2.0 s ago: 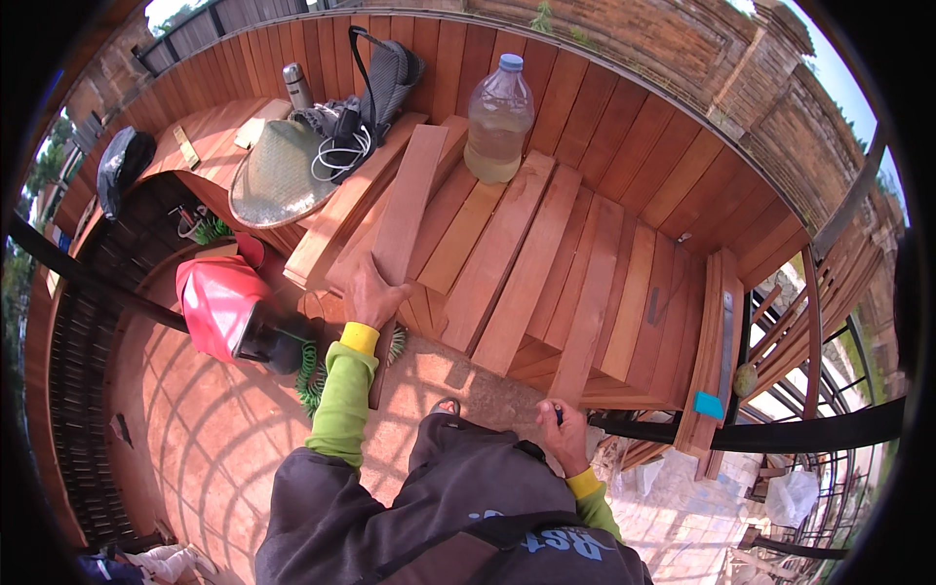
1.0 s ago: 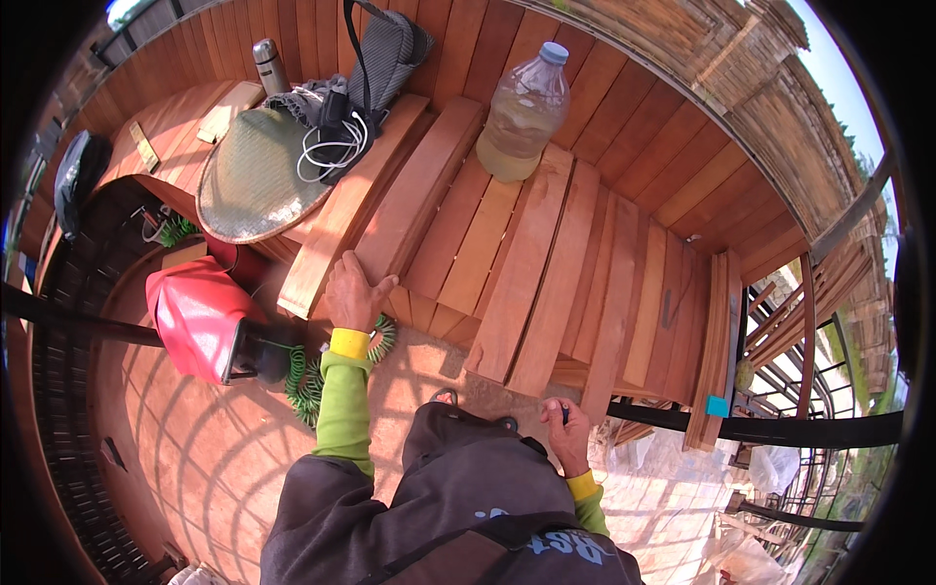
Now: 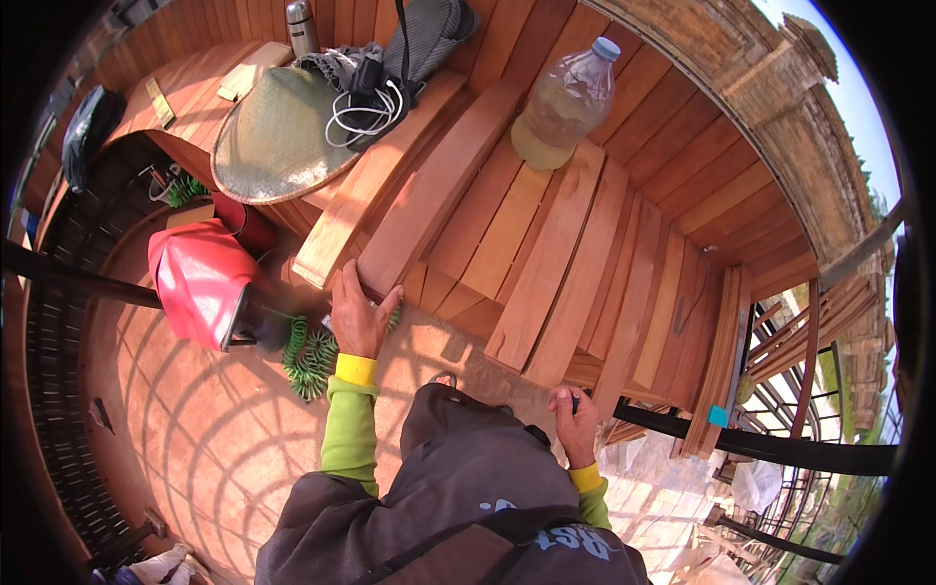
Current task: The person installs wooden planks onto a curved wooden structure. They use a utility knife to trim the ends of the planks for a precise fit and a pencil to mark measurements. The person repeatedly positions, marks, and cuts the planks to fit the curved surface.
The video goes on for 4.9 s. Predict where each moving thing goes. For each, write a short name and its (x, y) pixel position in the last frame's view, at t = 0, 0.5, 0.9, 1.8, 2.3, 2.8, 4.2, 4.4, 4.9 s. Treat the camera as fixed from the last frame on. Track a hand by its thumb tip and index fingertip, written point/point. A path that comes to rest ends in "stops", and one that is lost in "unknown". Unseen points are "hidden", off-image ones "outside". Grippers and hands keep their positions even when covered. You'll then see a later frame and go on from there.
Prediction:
short blue pencil: (575, 402) (572, 411) (606, 428) (683, 417) (684, 413) (704, 411) (694, 402) (675, 406) (593, 407)
left hand: (397, 290)/(351, 260) (395, 289)/(351, 261) (393, 286)/(338, 254) (674, 429)/(683, 407) (701, 417)/(703, 406) (712, 404)/(710, 391) (696, 402)/(701, 385) (682, 398)/(682, 380) (601, 390)/(598, 376)
right hand: (562, 389)/(553, 396) (562, 398)/(552, 402) (606, 412)/(590, 410) (697, 405)/(691, 390) (682, 402)/(667, 390) (672, 410)/(649, 405) (662, 397)/(644, 396) (672, 361)/(661, 359) (664, 312)/(664, 316)

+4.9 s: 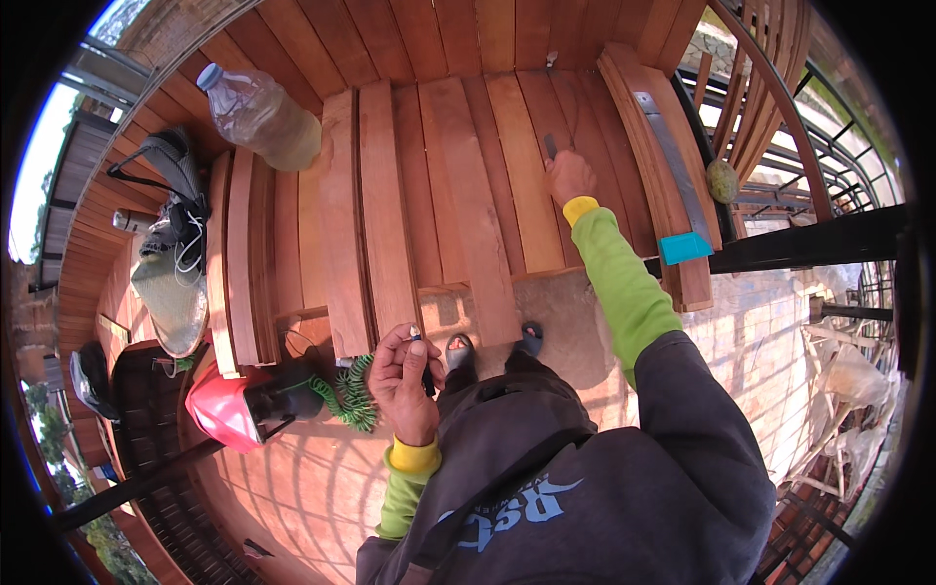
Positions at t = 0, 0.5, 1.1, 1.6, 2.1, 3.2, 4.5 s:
short blue pencil: (423, 363) (397, 338) (517, 353) (592, 425) (654, 481) (680, 511) (681, 509)
gray utility knife blade: (551, 149) (551, 168) (583, 354) (640, 458) (709, 497) (689, 502) (689, 506)
left hand: (417, 342)/(413, 327) (397, 319)/(399, 305) (543, 363)/(544, 360) (608, 439)/(601, 437) (669, 471)/(670, 465) (691, 504)/(697, 494) (694, 502)/(698, 491)
right hand: (549, 163)/(558, 166) (555, 171)/(556, 174) (584, 353)/(582, 347) (636, 448)/(647, 436) (688, 488)/(693, 478) (674, 493)/(685, 501) (681, 493)/(688, 502)

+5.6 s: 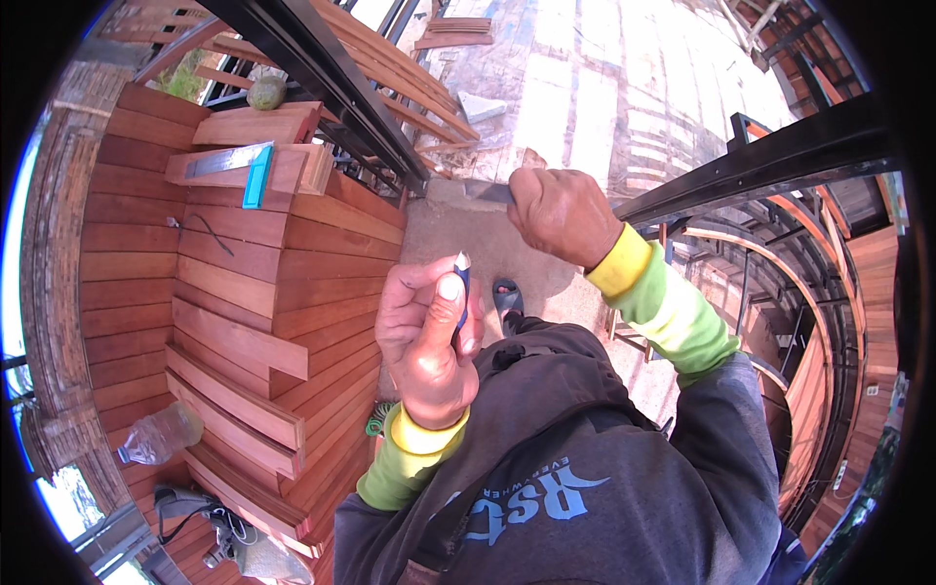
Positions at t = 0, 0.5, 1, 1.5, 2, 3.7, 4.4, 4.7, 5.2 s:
gray utility knife blade: (491, 192) (453, 266) (454, 276) (508, 207) (444, 266) (458, 279) (494, 226) (515, 211) (449, 281)
left hand: (441, 291)/(440, 269) (446, 270)/(446, 242) (443, 281)/(438, 256) (437, 273)/(443, 250) (437, 272)/(438, 240) (453, 283)/(454, 257) (447, 286)/(445, 265) (450, 282)/(456, 257) (449, 286)/(449, 255)
right hand: (535, 191)/(551, 190) (488, 251)/(508, 246) (478, 267)/(495, 246) (521, 200)/(542, 196) (485, 251)/(501, 244) (490, 272)/(514, 256) (507, 225)/(527, 216) (541, 199)/(560, 189) (490, 269)/(510, 255)

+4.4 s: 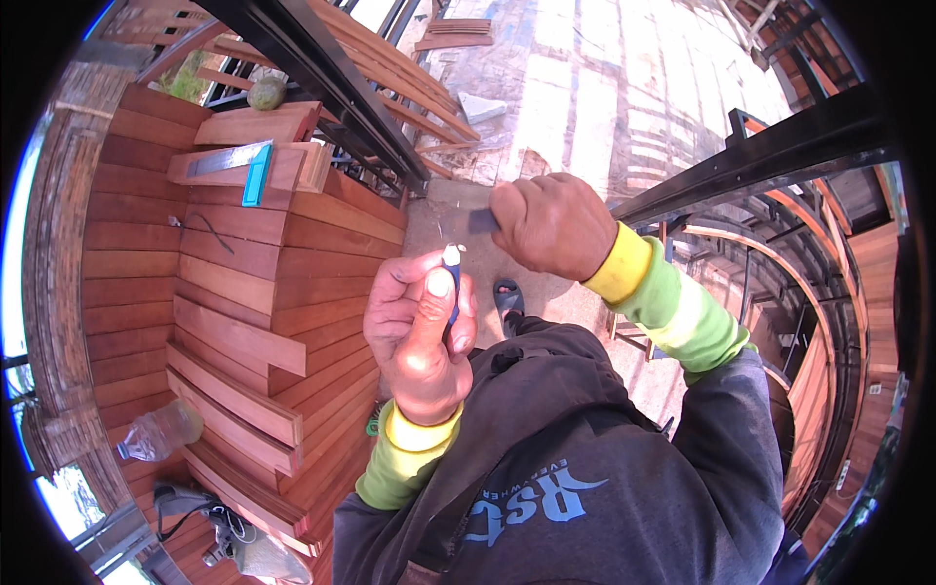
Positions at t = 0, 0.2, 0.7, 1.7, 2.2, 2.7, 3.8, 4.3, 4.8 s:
short blue pencil: (452, 290) (459, 293) (449, 294) (449, 286) (452, 268) (421, 256) (410, 244) (429, 247) (439, 265)
gray utility knife blade: (486, 221) (504, 204) (439, 275) (451, 264) (465, 240) (528, 136) (487, 201) (484, 215) (461, 244)
left hand: (435, 278)/(434, 257) (438, 274)/(445, 250) (437, 278)/(437, 247) (439, 268)/(437, 239) (438, 247)/(439, 223) (397, 232)/(411, 215) (381, 223)/(409, 201) (402, 224)/(429, 199) (432, 240)/(431, 210)
right hand: (499, 219)/(518, 210) (531, 192)/(549, 181) (481, 263)/(500, 248) (483, 251)/(500, 229) (490, 211)/(502, 202) (536, 137)/(557, 131) (495, 210)/(512, 193) (504, 221)/(506, 199) (490, 242)/(506, 224)

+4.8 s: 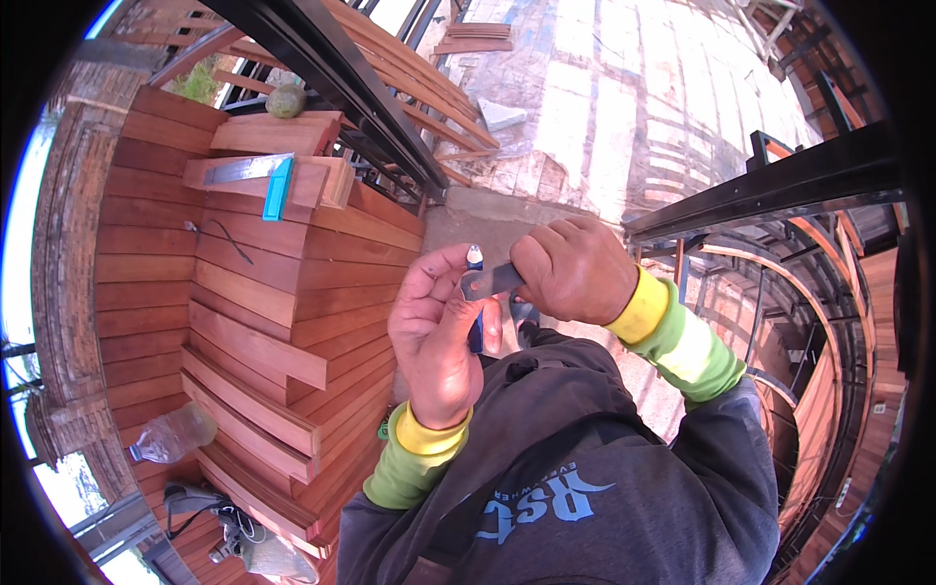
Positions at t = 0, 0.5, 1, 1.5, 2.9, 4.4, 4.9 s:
short blue pencil: (475, 307) (478, 317) (468, 329) (464, 295) (456, 293) (475, 265) (475, 270)
gray utility knife blade: (494, 279) (477, 288) (557, 136) (541, 220) (600, 145) (479, 287) (478, 291)
left hand: (470, 283)/(468, 249) (472, 297)/(471, 261) (448, 300)/(457, 271) (439, 272)/(455, 245) (435, 271)/(457, 250) (475, 290)/(465, 255) (474, 298)/(465, 264)
right hand: (521, 277)/(540, 262) (509, 282)/(533, 263) (558, 180)/(580, 176) (549, 227)/(568, 218) (602, 165)/(619, 167) (506, 282)/(528, 264) (504, 282)/(525, 267)

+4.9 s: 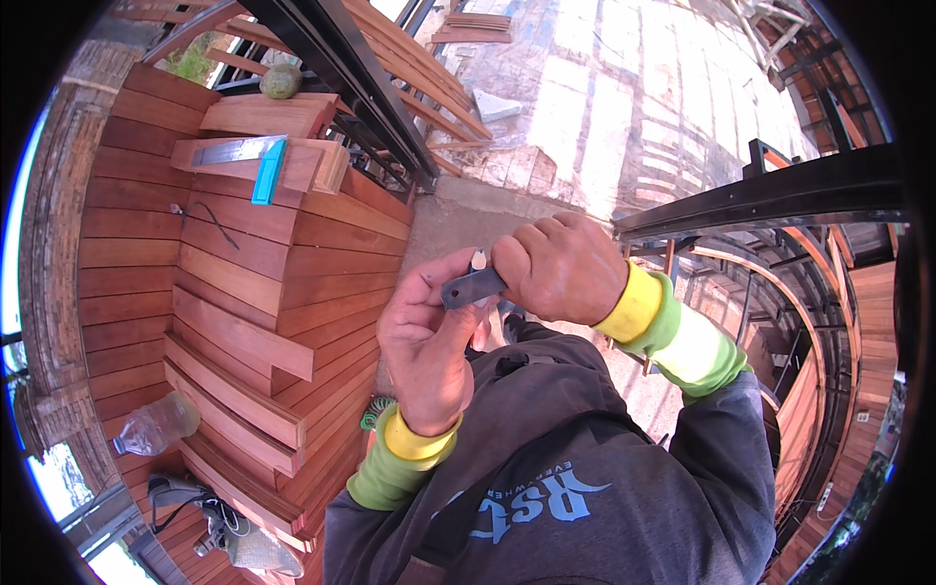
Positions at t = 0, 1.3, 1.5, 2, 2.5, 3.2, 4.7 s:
short blue pencil: (478, 263) (459, 313) (460, 326) (462, 341) (448, 335) (453, 355) (443, 359)
gray utility knife blade: (477, 285) (500, 258) (452, 295) (460, 305) (565, 162) (447, 320) (438, 325)
left hand: (478, 293)/(467, 256) (435, 290)/(447, 259) (447, 305)/(449, 268) (447, 317)/(452, 288) (423, 323)/(435, 287) (442, 332)/(441, 293) (423, 338)/(429, 301)
right hand: (504, 277)/(527, 262) (523, 253)/(544, 245) (493, 279)/(511, 272) (496, 281)/(513, 273) (567, 188)/(586, 183) (493, 298)/(512, 293) (483, 299)/(502, 296)

